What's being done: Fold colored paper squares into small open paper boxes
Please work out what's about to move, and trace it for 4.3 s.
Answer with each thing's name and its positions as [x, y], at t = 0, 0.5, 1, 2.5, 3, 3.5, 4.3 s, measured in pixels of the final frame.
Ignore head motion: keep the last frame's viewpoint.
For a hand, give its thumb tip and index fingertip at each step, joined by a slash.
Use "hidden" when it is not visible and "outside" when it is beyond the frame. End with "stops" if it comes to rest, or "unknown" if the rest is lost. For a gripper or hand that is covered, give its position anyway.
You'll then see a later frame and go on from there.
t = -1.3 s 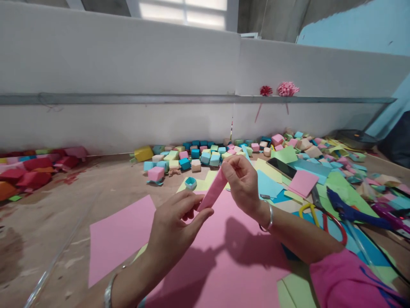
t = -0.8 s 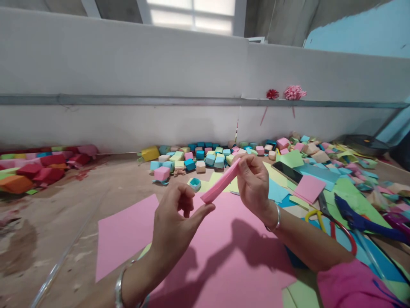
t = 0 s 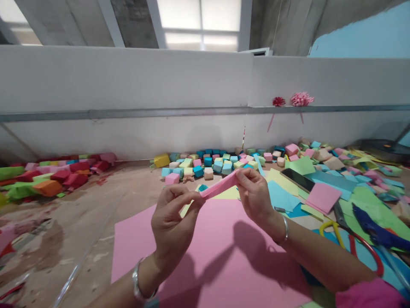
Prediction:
folded pink paper: [219, 187] [218, 185] [221, 191] [218, 210] [218, 213] [217, 219] [213, 223]
left hand: [199, 199]/[203, 201] [201, 192]/[194, 199] [215, 202]/[203, 188] [216, 206]/[222, 202] [215, 207]/[221, 209] [215, 207]/[218, 206] [209, 205]/[210, 210]
right hand: [238, 171]/[239, 178] [239, 175]/[241, 179] [238, 180]/[243, 186] [220, 200]/[227, 200] [220, 200]/[224, 199] [218, 206]/[228, 190] [219, 206]/[219, 216]

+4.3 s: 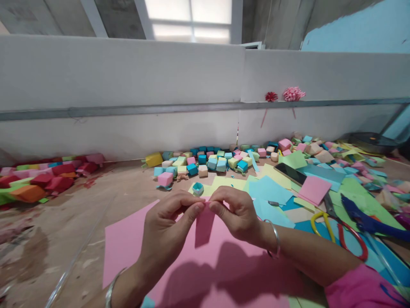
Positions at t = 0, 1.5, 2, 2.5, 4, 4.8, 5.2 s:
folded pink paper: [205, 222] [204, 200] [201, 198] [197, 183] [207, 201] [208, 206] [203, 221]
left hand: [201, 204]/[202, 209] [205, 199]/[204, 203] [204, 197]/[202, 186] [204, 193]/[203, 195] [209, 203]/[213, 205] [211, 201]/[214, 199] [208, 198]/[209, 205]
right hand: [211, 205]/[211, 215] [208, 196]/[207, 196] [215, 193]/[215, 204] [204, 198]/[205, 199] [211, 195]/[210, 202] [210, 199]/[214, 205] [208, 202]/[217, 208]

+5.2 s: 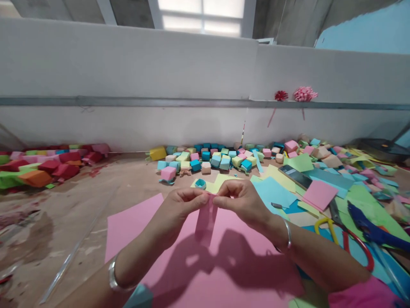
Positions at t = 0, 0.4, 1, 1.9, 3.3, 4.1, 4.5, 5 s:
folded pink paper: [206, 218] [208, 200] [204, 240] [214, 249] [209, 237] [212, 235] [209, 236] [215, 234]
left hand: [213, 195]/[213, 202] [213, 202]/[209, 189] [209, 235]/[208, 241] [212, 244]/[214, 255] [193, 247]/[202, 249] [206, 246]/[196, 244] [207, 248]/[196, 258] [200, 242]/[198, 254]
right hand: [212, 200]/[222, 206] [219, 187]/[217, 183] [221, 224]/[222, 229] [218, 244]/[226, 254] [224, 240]/[219, 240] [235, 243]/[236, 251] [224, 242]/[223, 246] [239, 240]/[234, 233]

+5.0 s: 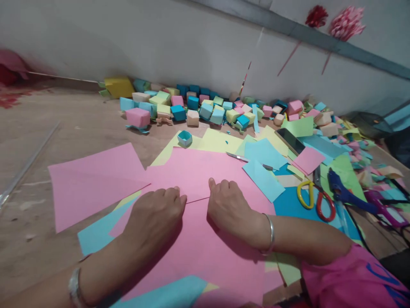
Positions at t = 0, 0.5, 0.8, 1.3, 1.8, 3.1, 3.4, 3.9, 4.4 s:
left hand: [178, 201]/[176, 211] [178, 201]/[175, 209] [195, 206]/[186, 182] [186, 189]/[188, 176] [185, 187]/[190, 185] [193, 197]/[192, 192] [192, 196]/[192, 193] [189, 196]/[189, 190] [191, 189]/[197, 188]
right hand: [222, 198]/[218, 192] [229, 205]/[228, 206] [232, 191]/[228, 197] [218, 195]/[217, 201] [220, 187]/[213, 186] [207, 185]/[202, 184] [202, 195]/[201, 194] [221, 184]/[226, 192] [224, 205]/[223, 209]

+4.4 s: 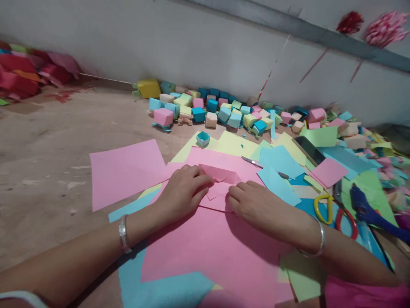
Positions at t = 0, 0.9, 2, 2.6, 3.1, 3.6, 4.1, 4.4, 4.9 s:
folded pink paper: [218, 187] [216, 186] [213, 182] [211, 183] [210, 184] [219, 187] [213, 187] [206, 204] [211, 191]
left hand: [206, 186]/[211, 187] [194, 179]/[204, 181] [197, 188]/[193, 193] [198, 193]/[188, 189] [191, 196]/[173, 191] [202, 194]/[200, 181] [193, 184]/[201, 190] [199, 182]/[202, 185] [208, 201]/[195, 203]
right hand: [237, 206]/[236, 210] [235, 205]/[233, 212] [232, 189]/[238, 193] [231, 194]/[236, 194] [239, 199]/[241, 194] [243, 187]/[243, 194] [230, 179]/[216, 179] [226, 194]/[226, 199] [212, 201]/[224, 201]

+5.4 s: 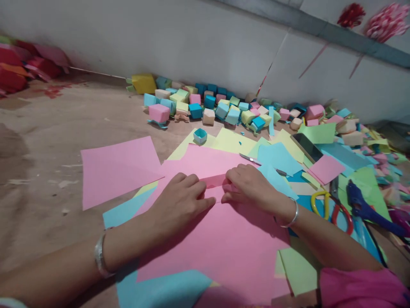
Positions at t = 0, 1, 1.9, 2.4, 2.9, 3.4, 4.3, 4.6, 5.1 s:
folded pink paper: [216, 188] [209, 192] [213, 187] [211, 188] [217, 196] [204, 171] [210, 165] [213, 168] [211, 171]
left hand: [205, 203]/[208, 205] [186, 217]/[184, 228] [191, 196]/[191, 204] [193, 203]/[194, 209] [192, 183]/[206, 180] [212, 182]/[214, 172] [216, 168]/[216, 163] [217, 166]/[218, 161] [216, 170]/[215, 161]
right hand: [221, 196]/[231, 187] [236, 196]/[248, 193] [234, 195]/[237, 202] [224, 184]/[224, 178] [226, 191]/[235, 197] [220, 177]/[227, 187] [222, 158]/[225, 154] [225, 156]/[226, 160] [221, 161]/[221, 161]

